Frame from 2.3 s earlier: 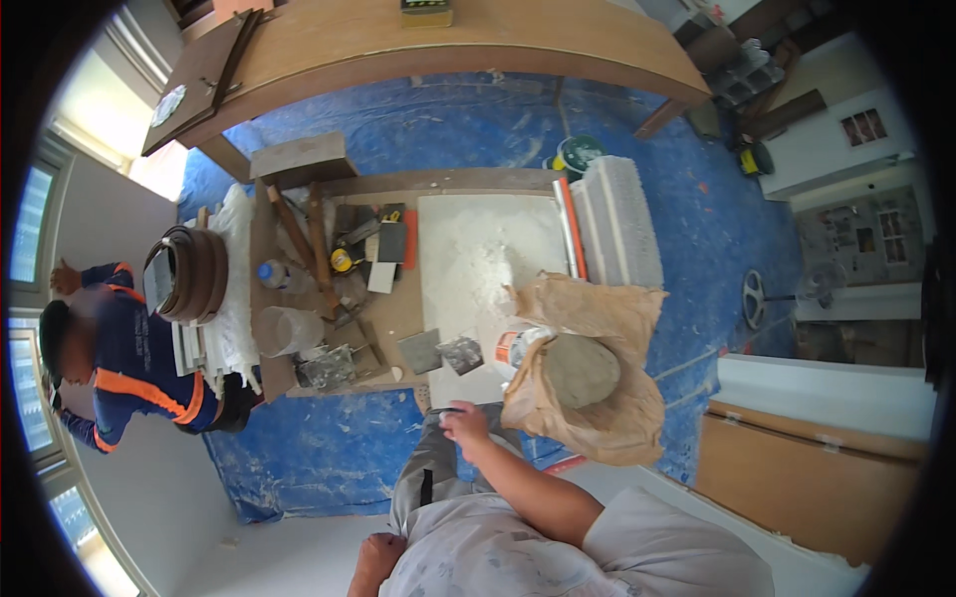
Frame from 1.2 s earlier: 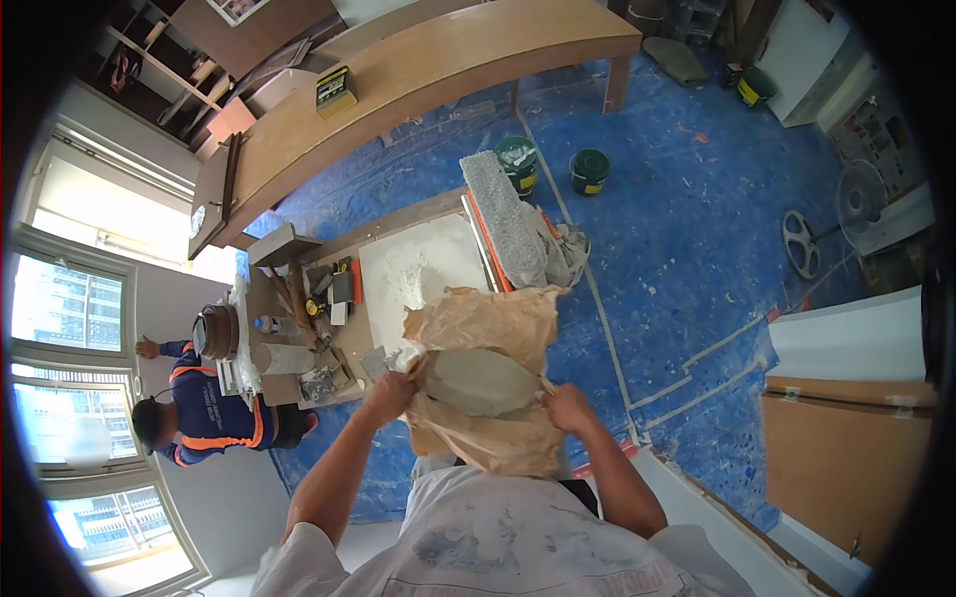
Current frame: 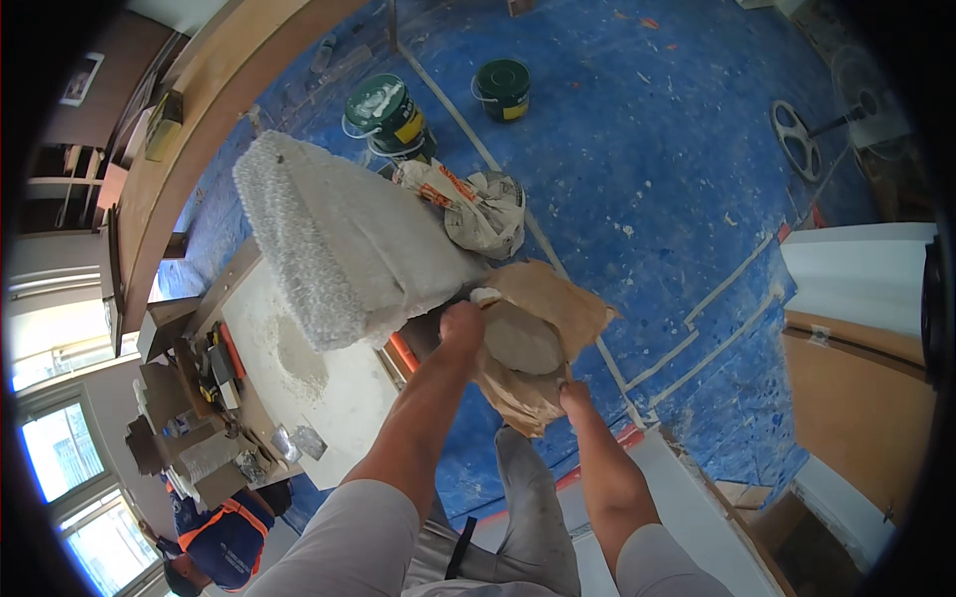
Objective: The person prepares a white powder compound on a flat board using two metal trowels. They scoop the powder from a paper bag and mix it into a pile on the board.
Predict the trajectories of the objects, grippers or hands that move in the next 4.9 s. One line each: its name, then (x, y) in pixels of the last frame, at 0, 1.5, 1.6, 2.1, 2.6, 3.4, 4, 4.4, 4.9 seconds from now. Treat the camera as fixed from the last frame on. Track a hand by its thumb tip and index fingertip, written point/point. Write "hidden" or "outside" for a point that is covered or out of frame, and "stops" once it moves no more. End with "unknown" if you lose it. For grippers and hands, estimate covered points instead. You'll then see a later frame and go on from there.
brown paper bag of powder: (532, 343) (476, 355) stops
plain gray metal trowel: (285, 442) (286, 443) (286, 443) (283, 446) (251, 458) (259, 418) (257, 454) (233, 453) (228, 452)
plaster-stained metal trowel: (309, 442) (309, 442) (308, 442) (320, 433) (283, 405) (307, 439) (275, 408) (240, 420) (236, 414)
left hand: (472, 323)/(472, 323) (306, 446)/(293, 453) (307, 447)/(294, 452) (299, 452)/(302, 446) (257, 454)/(268, 449) (264, 413)/(279, 414) (251, 435)/(277, 451) (234, 444)/(258, 453) (225, 445)/(246, 445)
right hand: (561, 387)/(560, 389) (324, 458)/(335, 432) (324, 458)/(335, 434) (336, 450)/(346, 433) (300, 416)/(299, 400) (322, 440)/(317, 424) (290, 411)/(289, 399) (258, 432)/(257, 412) (258, 429)/(245, 394)

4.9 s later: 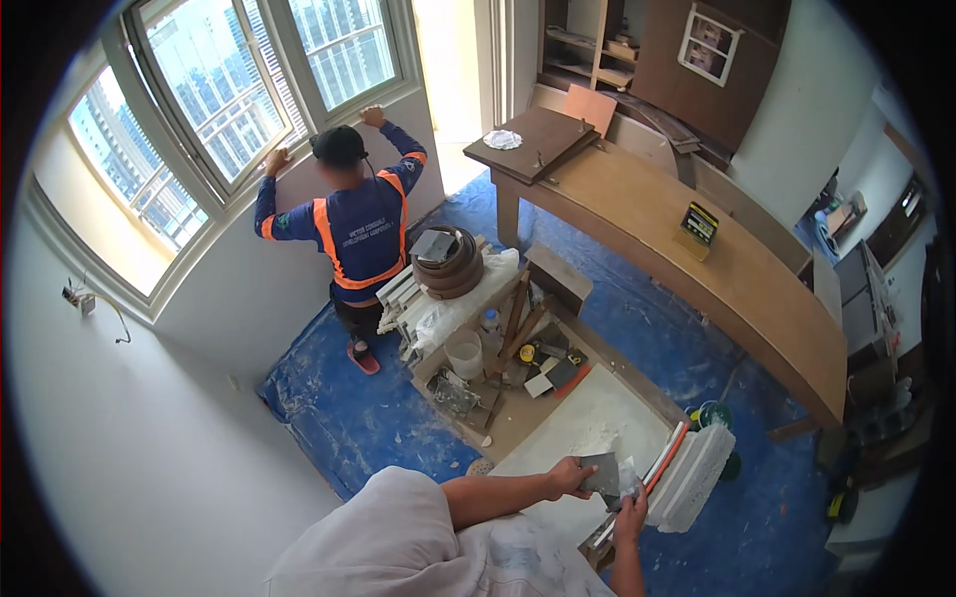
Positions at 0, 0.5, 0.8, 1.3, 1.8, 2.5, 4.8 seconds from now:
plain gray metal trowel: (599, 473) (602, 437) (602, 455) (592, 447) (586, 445) (602, 462) (454, 452)
plaster-stained metal trowel: (629, 479) (631, 489) (597, 474) (618, 476) (638, 475) (666, 477) (495, 479)
left hand: (597, 465)/(592, 474) (603, 440)/(597, 444) (587, 469)/(585, 465) (581, 458)/(577, 464) (570, 446)/(572, 455) (589, 460)/(583, 473) (462, 468)/(465, 463)
right hand: (627, 497)/(636, 478) (632, 496)/(636, 481) (608, 492)/(610, 480) (618, 493)/(625, 478) (630, 506)/(640, 484) (682, 489)/(681, 477) (511, 499)/(501, 482)

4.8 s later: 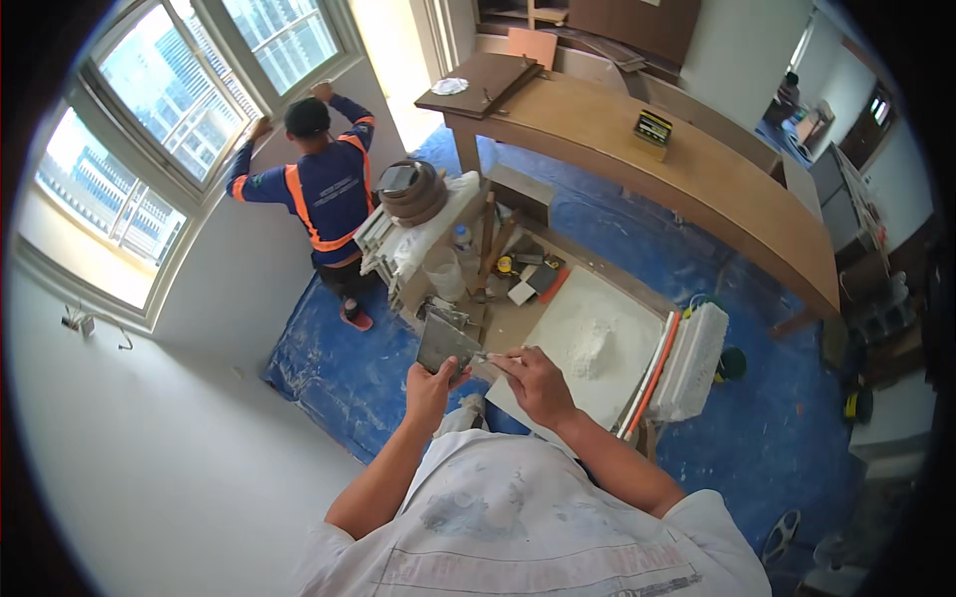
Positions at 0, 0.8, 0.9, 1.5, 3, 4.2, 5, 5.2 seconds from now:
plain gray metal trowel: (445, 345) (344, 377) (342, 377) (333, 381) (322, 366) (342, 390) (359, 400) (401, 402)
plaster-stained metal trowel: (487, 358) (380, 350) (375, 349) (356, 385) (388, 374) (371, 364) (404, 383) (465, 390)
left hand: (455, 358)/(458, 356) (338, 381)/(354, 387) (338, 381)/(353, 386) (325, 380)/(338, 386) (322, 377)/(324, 375) (326, 378)/(342, 391) (352, 402)/(358, 416) (381, 398)/(391, 408)
right hand: (507, 379)/(492, 359) (388, 358)/(388, 347) (383, 357)/(383, 345) (344, 382)/(350, 373) (390, 383)/(388, 364) (379, 378)/(376, 361) (412, 381)/(416, 378) (468, 388)/(472, 388)

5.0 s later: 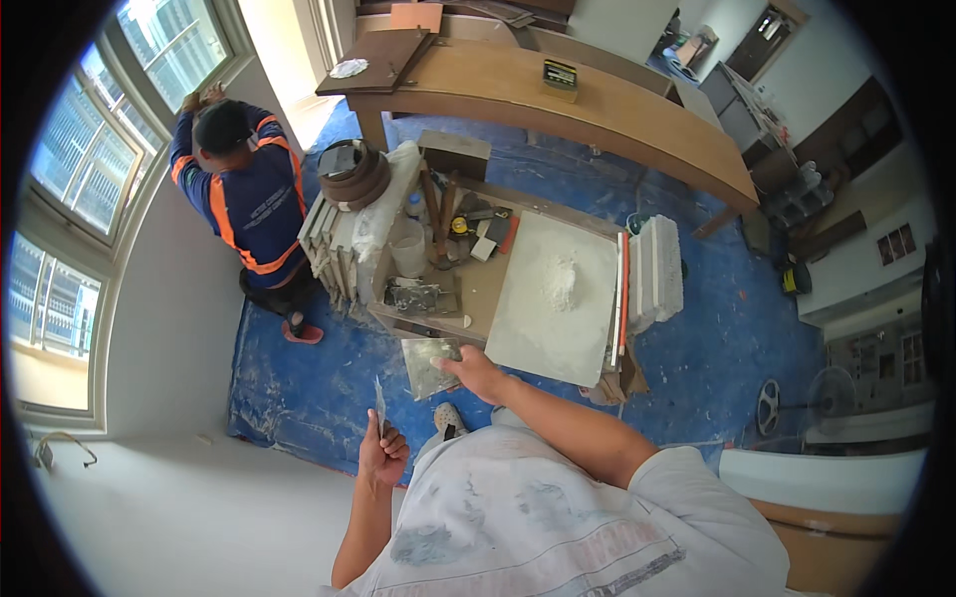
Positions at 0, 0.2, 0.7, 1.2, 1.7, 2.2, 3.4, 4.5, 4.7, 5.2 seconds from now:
plain gray metal trowel: (379, 404) (420, 390) (412, 378) (418, 490) (410, 466) (411, 471) (418, 457) (388, 456) (396, 450) (392, 445)
plaster-stained metal trowel: (429, 366) (487, 350) (598, 315) (594, 255) (564, 265) (562, 230) (522, 277) (550, 284) (510, 325) (536, 331)
left hand: (372, 411)/(386, 422) (400, 394)/(414, 400) (414, 381)/(416, 382) (411, 489)/(404, 498) (405, 469)/(405, 476) (404, 475)/(403, 482) (413, 463)/(415, 471) (383, 458)/(385, 466) (388, 454)/(390, 462) (386, 449)/(387, 456)
right hand: (439, 359)/(436, 356) (492, 346)/(491, 347) (603, 317)/(605, 309) (605, 259)/(604, 254) (577, 274)/(568, 265) (572, 242)/(564, 232) (539, 288)/(529, 283) (549, 287)/(554, 294) (522, 323)/(525, 326) (548, 333)/(550, 335)

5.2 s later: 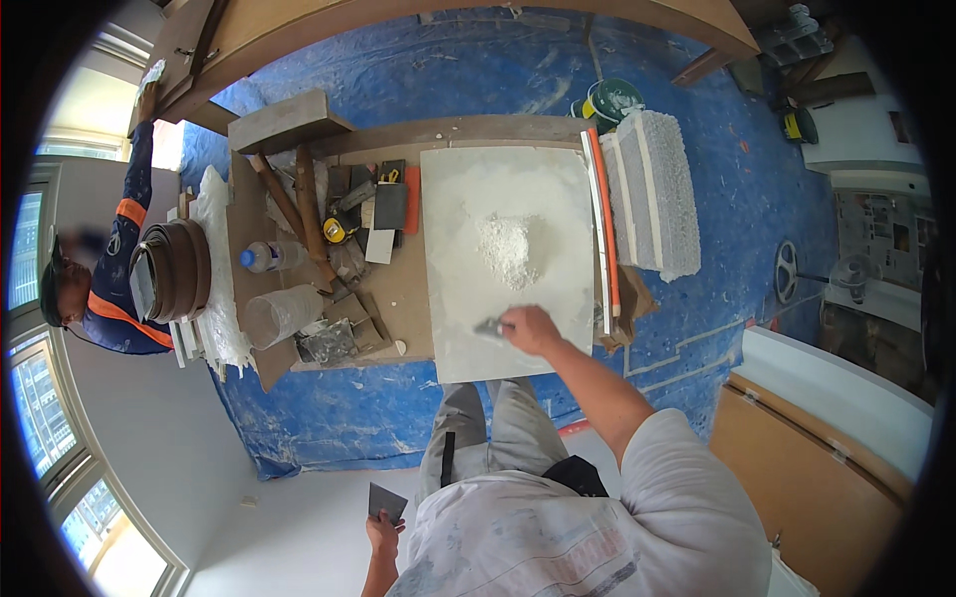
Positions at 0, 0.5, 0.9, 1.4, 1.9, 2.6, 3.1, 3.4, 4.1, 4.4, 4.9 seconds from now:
plain gray metal trowel: (385, 503) (384, 500) (387, 475) (405, 353) (394, 336) (410, 321) stops
plaster-stained metal trowel: (490, 328) (521, 306) (540, 291) (418, 319) (421, 314) (540, 264) (526, 242) (511, 242) (502, 263) (514, 258) (533, 232)
left hand: (382, 509)/(387, 510) (379, 506)/(383, 506) (385, 482)/(390, 481) (409, 367)/(411, 373) (404, 351)/(405, 357) (413, 421)/(416, 426) (380, 467)/(382, 471) (382, 467)/(384, 472) (385, 472)/(387, 476) (386, 472)/(389, 476) (394, 479)/(397, 481)
right hand: (507, 328)/(510, 327) (537, 304)/(535, 303) (551, 288)/(551, 285) (434, 335)/(434, 331) (430, 341)/(433, 342) (538, 277)/(547, 269) (526, 255)/(529, 248) (517, 264)/(517, 244) (526, 269)/(515, 261) (523, 265)/(528, 260) (548, 239)/(547, 227)

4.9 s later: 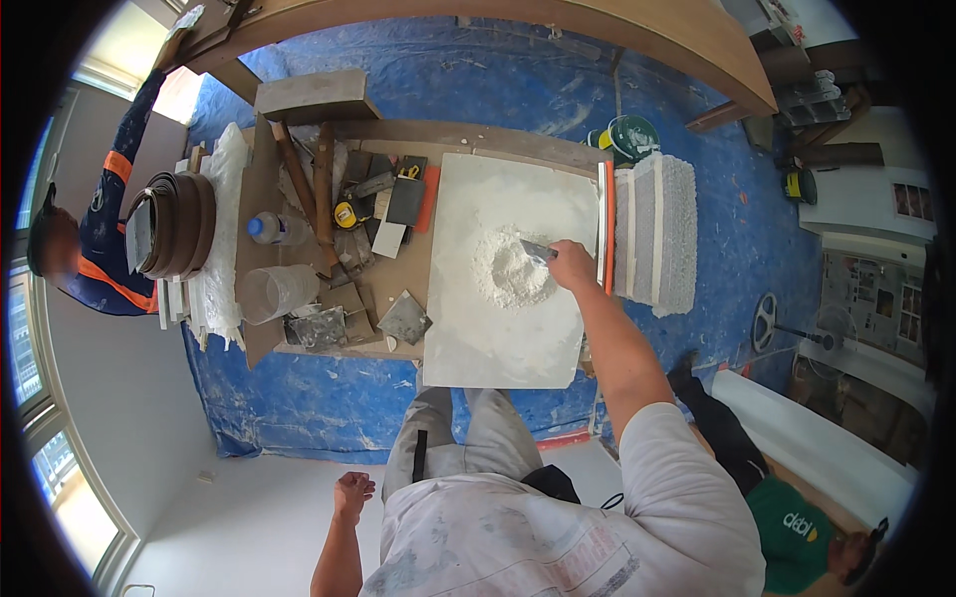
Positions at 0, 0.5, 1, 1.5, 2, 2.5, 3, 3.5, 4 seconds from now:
plain gray metal trowel: (405, 319) (405, 319) (405, 319) (405, 319) (405, 319) (405, 319) (405, 319) (404, 321) (493, 316)
plaster-stained metal trowel: (538, 251) (539, 259) (493, 276) (511, 286) (532, 272) (507, 247) (545, 266) (530, 315) (543, 296)
left hand: (365, 475)/(367, 478) (360, 471)/(362, 475) (364, 475)/(366, 478) (363, 474)/(365, 478) (367, 477)/(369, 480) (371, 482)/(373, 484) (336, 390)/(330, 385) (408, 325)/(412, 344) (480, 324)/(475, 312)
right hand: (551, 260)/(551, 248) (532, 272)/(538, 264) (515, 294)/(504, 275) (536, 297)/(525, 288) (541, 279)/(547, 266) (526, 244)/(515, 244) (557, 270)/(558, 262) (543, 321)/(543, 315) (556, 305)/(555, 295)

